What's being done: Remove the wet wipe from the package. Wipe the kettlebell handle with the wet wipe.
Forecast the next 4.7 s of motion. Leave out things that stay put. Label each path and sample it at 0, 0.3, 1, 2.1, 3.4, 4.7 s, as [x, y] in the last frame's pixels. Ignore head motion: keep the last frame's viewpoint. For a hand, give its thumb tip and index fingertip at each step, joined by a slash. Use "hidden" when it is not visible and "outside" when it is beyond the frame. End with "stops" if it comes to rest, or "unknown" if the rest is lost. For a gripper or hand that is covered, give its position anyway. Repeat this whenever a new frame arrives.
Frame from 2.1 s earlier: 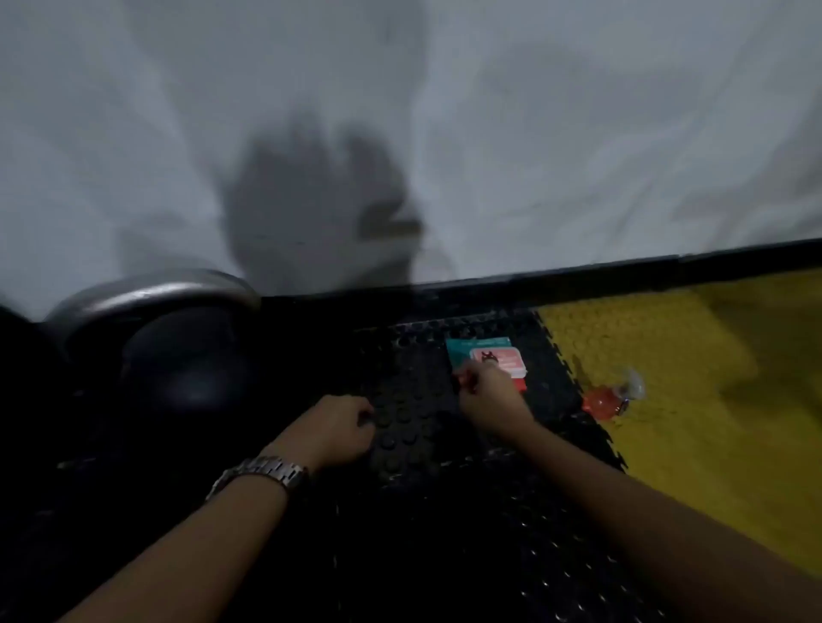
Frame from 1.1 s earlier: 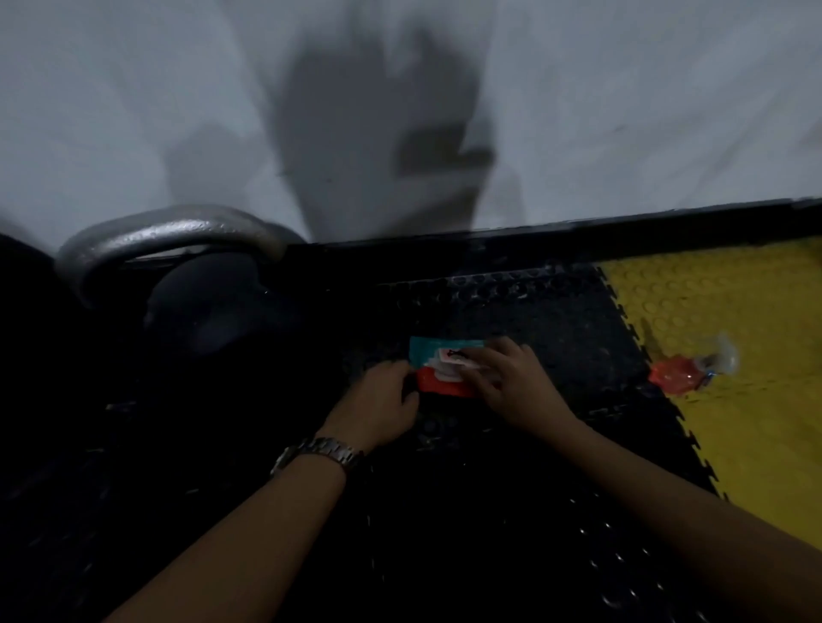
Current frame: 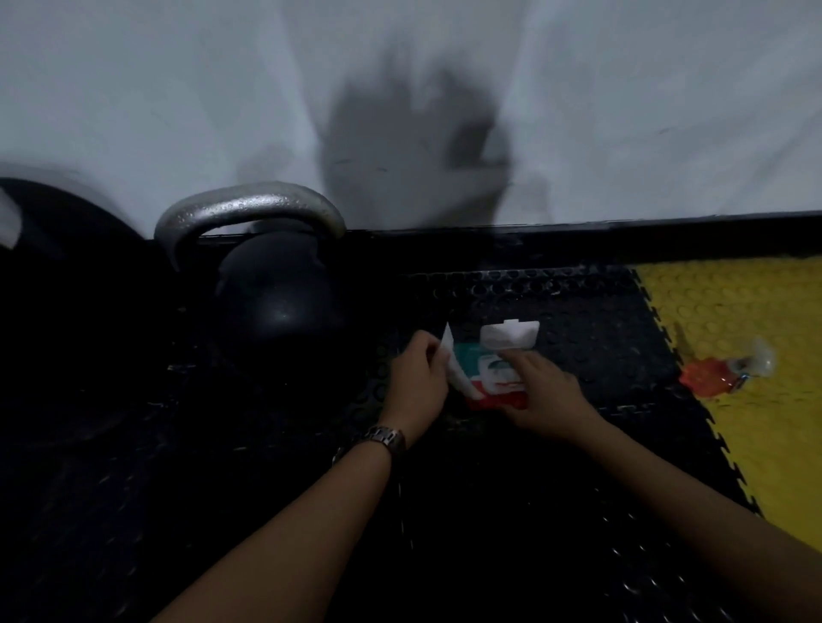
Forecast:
white wet wipe: [453, 361] [465, 333] [228, 202] [216, 226] [208, 202] [135, 224]
left hand: [442, 346]/[442, 359] [465, 307]/[469, 317] [187, 147]/[220, 197] [198, 213]/[186, 162] [172, 178]/[185, 193] [83, 205]/[94, 197]
right hand: [491, 403]/[498, 351] [464, 349]/[459, 310] [222, 170]/[214, 188] [213, 224]/[221, 170] [229, 182]/[225, 189] [147, 225]/[150, 215]

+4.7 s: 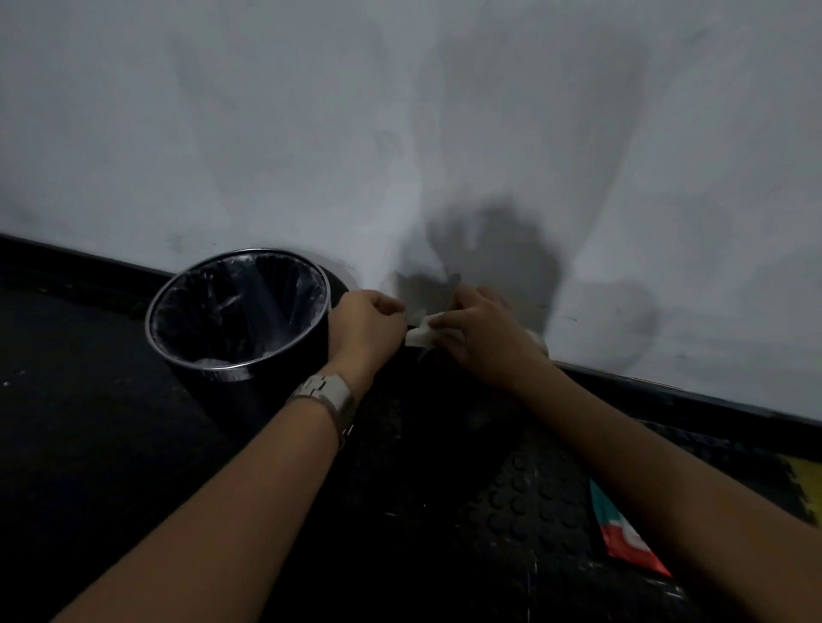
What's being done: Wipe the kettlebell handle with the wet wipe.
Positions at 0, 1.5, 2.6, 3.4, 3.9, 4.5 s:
white wet wipe: [423, 334] [430, 341] [426, 331] [427, 340] [425, 351] [433, 351]
left hand: [398, 315]/[403, 310] [427, 357]/[422, 351] [410, 350]/[419, 354] [413, 352]/[413, 356] [424, 362]/[416, 358] [437, 358]/[423, 344]
right hand: [434, 338]/[431, 329] [511, 349]/[517, 318] [523, 355]/[520, 329] [522, 344]/[516, 327] [523, 350]/[521, 326] [523, 351]/[524, 324]

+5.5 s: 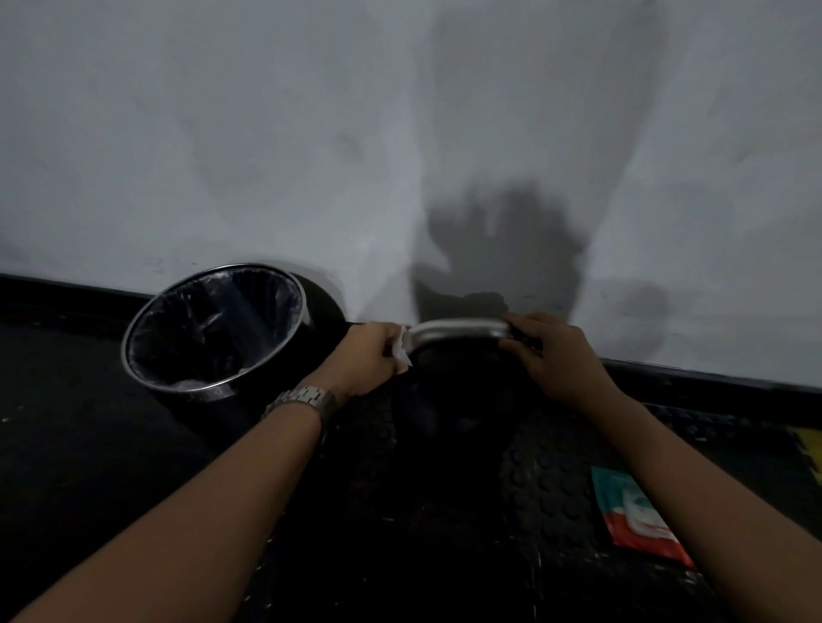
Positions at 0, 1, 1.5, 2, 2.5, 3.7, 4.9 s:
white wet wipe: [402, 348] [407, 350] [423, 346] [439, 336] [445, 330] [430, 326] [429, 325]
left hand: [398, 364]/[399, 355] [401, 357]/[404, 358] [419, 349]/[407, 355] [433, 338]/[431, 335] [436, 335]/[437, 307] [425, 318]/[428, 327] [427, 321]/[429, 326]

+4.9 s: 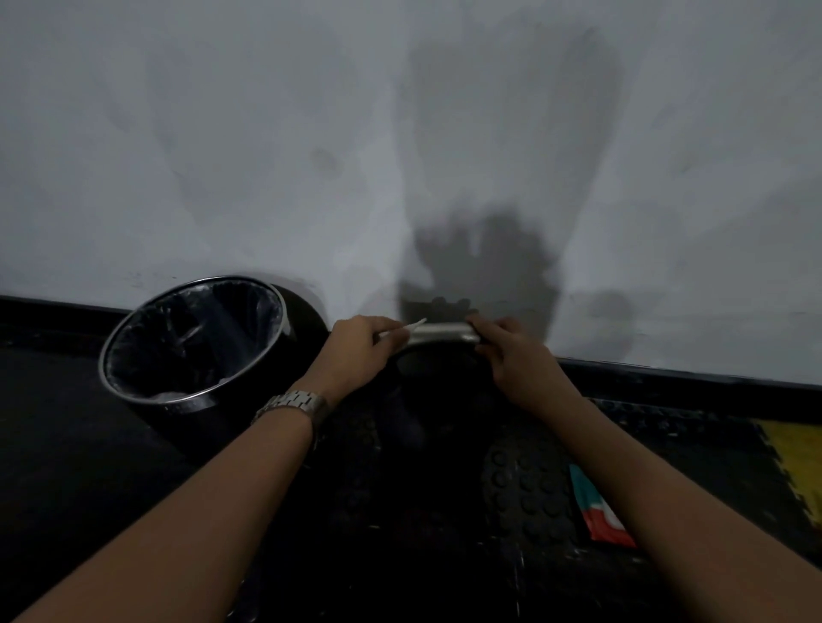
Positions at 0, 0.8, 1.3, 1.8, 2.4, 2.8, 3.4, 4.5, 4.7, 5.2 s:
white wet wipe: [406, 330] [397, 338] [388, 346] [409, 337] [405, 351] [414, 331] [414, 340] [398, 348] [419, 343] [397, 347]
left hand: [404, 327]/[406, 332] [393, 337]/[395, 335] [392, 344]/[394, 343] [400, 335]/[406, 328] [397, 321]/[397, 343] [397, 330]/[400, 342] [411, 333]/[412, 322] [398, 349]/[395, 342] [412, 345]/[405, 334] [402, 348]/[384, 349]

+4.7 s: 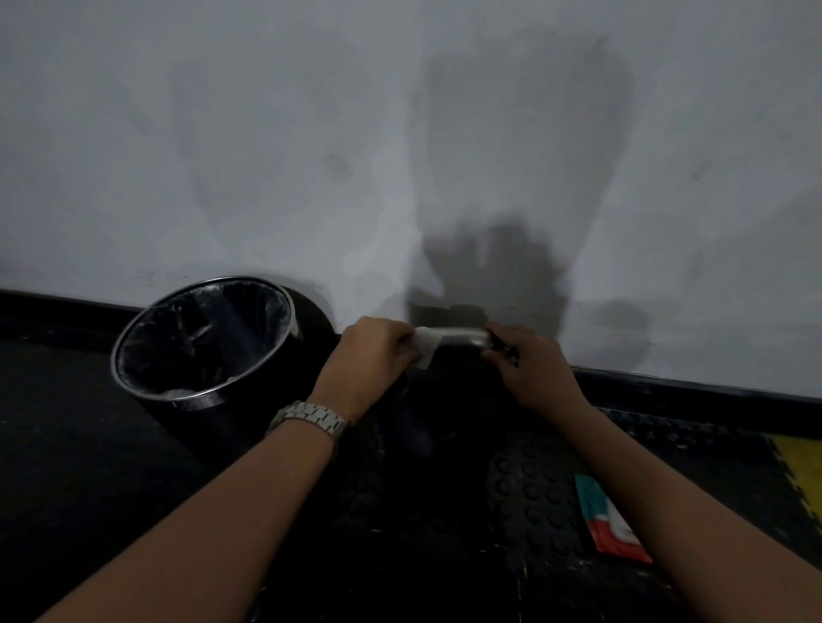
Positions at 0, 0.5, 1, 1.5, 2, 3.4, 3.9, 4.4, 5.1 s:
white wet wipe: [425, 347] [403, 350] [398, 349] [404, 343] [419, 346] [409, 355] [409, 333] [409, 365] [413, 354]
left hand: [418, 349]/[412, 337] [408, 352]/[390, 352] [401, 350]/[404, 342] [394, 297]/[407, 332] [412, 279]/[435, 349] [408, 292]/[421, 359] [405, 293]/[413, 336] [417, 346]/[409, 336] [439, 303]/[436, 340]

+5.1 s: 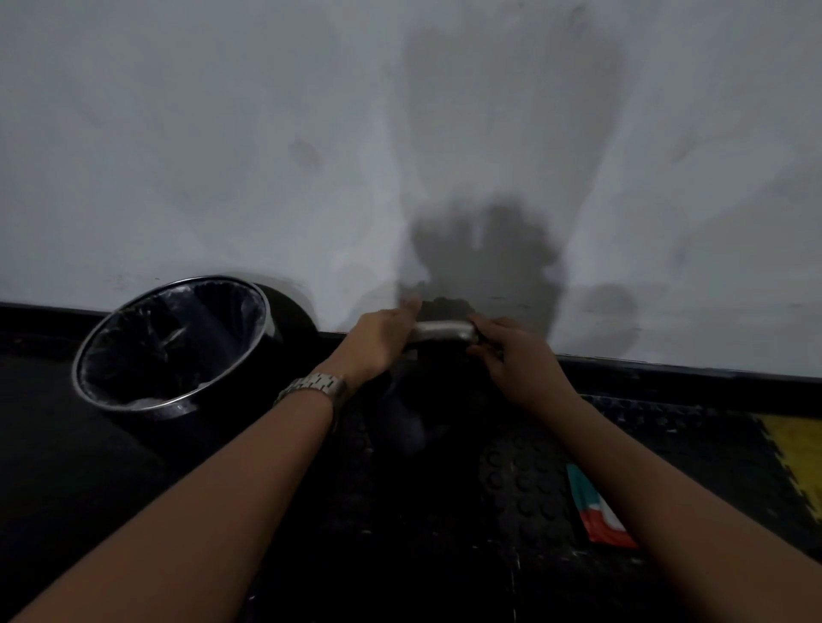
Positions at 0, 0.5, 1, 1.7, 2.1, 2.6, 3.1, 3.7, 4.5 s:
white wet wipe: [395, 350] [399, 342] [390, 348] [390, 349] [402, 324] [395, 341] [392, 360] [393, 356] [395, 350]
left hand: [420, 296]/[419, 334] [406, 265]/[426, 337] [392, 275]/[419, 333] [395, 282]/[412, 342] [410, 272]/[421, 336] [402, 283]/[413, 344] [390, 321]/[398, 327] [389, 311]/[382, 333] [396, 325]/[415, 321]
right hand: [472, 349]/[469, 315] [471, 347]/[467, 312] [471, 347]/[467, 313] [471, 349]/[467, 314] [471, 348]/[467, 313] [471, 349]/[467, 314] [471, 351]/[469, 317] [482, 355]/[472, 336] [478, 357]/[463, 328]

